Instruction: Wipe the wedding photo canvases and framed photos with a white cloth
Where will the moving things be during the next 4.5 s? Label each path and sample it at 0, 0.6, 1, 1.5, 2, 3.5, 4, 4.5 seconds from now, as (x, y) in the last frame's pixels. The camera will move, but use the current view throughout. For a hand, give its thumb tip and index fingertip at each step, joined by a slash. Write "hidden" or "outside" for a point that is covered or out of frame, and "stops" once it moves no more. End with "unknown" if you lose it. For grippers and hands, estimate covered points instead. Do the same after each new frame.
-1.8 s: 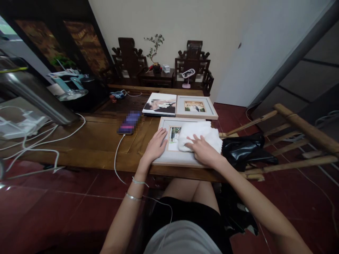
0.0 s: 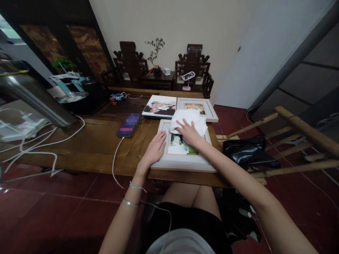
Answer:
white cloth: (189, 123) (183, 146) (177, 118) (208, 122) (217, 144) (186, 150) (213, 144) (203, 126)
right hand: (186, 132)/(174, 129) (182, 161)/(170, 160) (176, 127)/(167, 127) (205, 130)/(194, 130) (220, 158)/(204, 154) (185, 167)/(172, 164) (216, 158)/(199, 153) (197, 135)/(190, 133)

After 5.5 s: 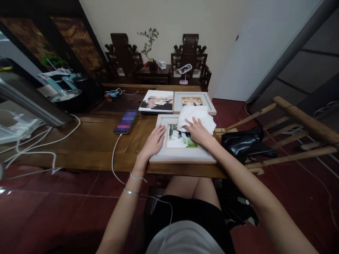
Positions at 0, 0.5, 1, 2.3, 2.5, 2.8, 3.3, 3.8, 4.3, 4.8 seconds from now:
white cloth: (196, 119) (196, 148) (195, 115) (190, 139) (185, 147) (181, 126) (177, 126) (176, 143) (202, 150) (182, 147)
left hand: (165, 135)/(168, 128) (165, 135)/(166, 127) (165, 135)/(166, 128) (164, 134)/(168, 128) (164, 134)/(167, 128) (163, 132)/(164, 123) (161, 130)/(159, 118) (158, 126)/(164, 123) (164, 130)/(167, 127) (164, 133)/(166, 127)
right hand: (194, 130)/(183, 126) (198, 162)/(183, 162) (194, 126)/(181, 123) (184, 153)/(177, 153) (177, 164)/(171, 162) (174, 136)/(169, 136) (163, 136)/(162, 135) (166, 163)/(162, 159) (191, 166)/(185, 164) (173, 163)/(166, 162)

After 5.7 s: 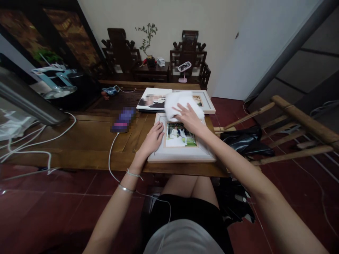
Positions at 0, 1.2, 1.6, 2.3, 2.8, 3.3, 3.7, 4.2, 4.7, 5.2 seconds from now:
white cloth: (183, 107) (215, 138) (206, 120) (209, 147) (200, 114) (203, 146) (199, 121) (202, 136) (198, 122) (201, 141)
right hand: (184, 118)/(173, 117) (218, 154)/(202, 150) (203, 131)/(194, 125) (215, 165)/(196, 160) (200, 124)/(190, 121) (205, 161)/(190, 158) (198, 132)/(187, 126) (201, 151)/(188, 147) (195, 133)/(183, 127) (201, 157)/(185, 154)

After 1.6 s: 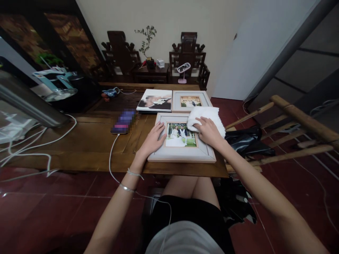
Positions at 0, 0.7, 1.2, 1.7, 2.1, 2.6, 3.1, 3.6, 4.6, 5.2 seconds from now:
white cloth: (206, 121) (209, 148) (199, 115) (203, 146) (198, 121) (202, 136) (197, 122) (201, 142) (203, 147) (193, 117)
right hand: (203, 131)/(194, 125) (215, 166)/(196, 161) (200, 125)/(189, 121) (205, 162)/(190, 158) (198, 132)/(186, 126) (201, 151)/(187, 148) (195, 134)/(183, 128) (201, 158)/(185, 154) (201, 162)/(186, 161) (192, 127)/(181, 125)

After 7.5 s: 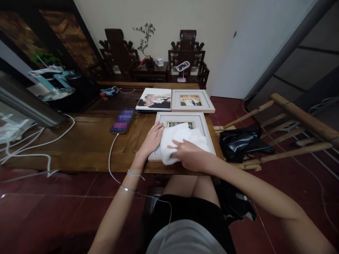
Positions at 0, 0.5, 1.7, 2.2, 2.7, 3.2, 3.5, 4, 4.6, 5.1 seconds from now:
white cloth: (183, 143) (182, 144) (229, 149) (205, 112) (186, 111) (215, 124) (223, 147) (212, 121) (213, 133) (201, 126)
right hand: (182, 156)/(173, 159) (174, 161)/(170, 160) (221, 161)/(212, 163) (202, 120)/(193, 116) (180, 120)/(177, 120) (216, 137)/(205, 137) (226, 164)/(208, 162) (208, 132)/(200, 130) (219, 147)/(201, 141) (194, 136)/(189, 134)

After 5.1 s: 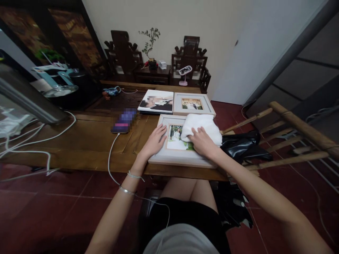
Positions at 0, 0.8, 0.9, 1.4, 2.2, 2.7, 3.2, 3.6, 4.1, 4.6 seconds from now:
white cloth: (201, 130) (198, 121) (197, 118) (200, 153) (197, 133) (193, 134) (194, 132) (188, 146) (183, 117) (179, 141)
left hand: (167, 136)/(169, 129) (167, 136)/(169, 129) (167, 136)/(168, 129) (167, 136)/(169, 129) (166, 135)/(168, 128) (166, 135)/(168, 128) (166, 134)/(168, 128) (164, 134)/(168, 128) (166, 131)/(166, 120) (162, 128)/(166, 122)
right hand: (194, 139)/(189, 137) (196, 132)/(186, 126) (194, 129)/(185, 124) (201, 168)/(191, 171) (196, 146)/(183, 143) (194, 149)/(179, 145) (193, 144)/(180, 141) (189, 160)/(174, 160) (175, 126)/(170, 124) (169, 156)/(165, 154)

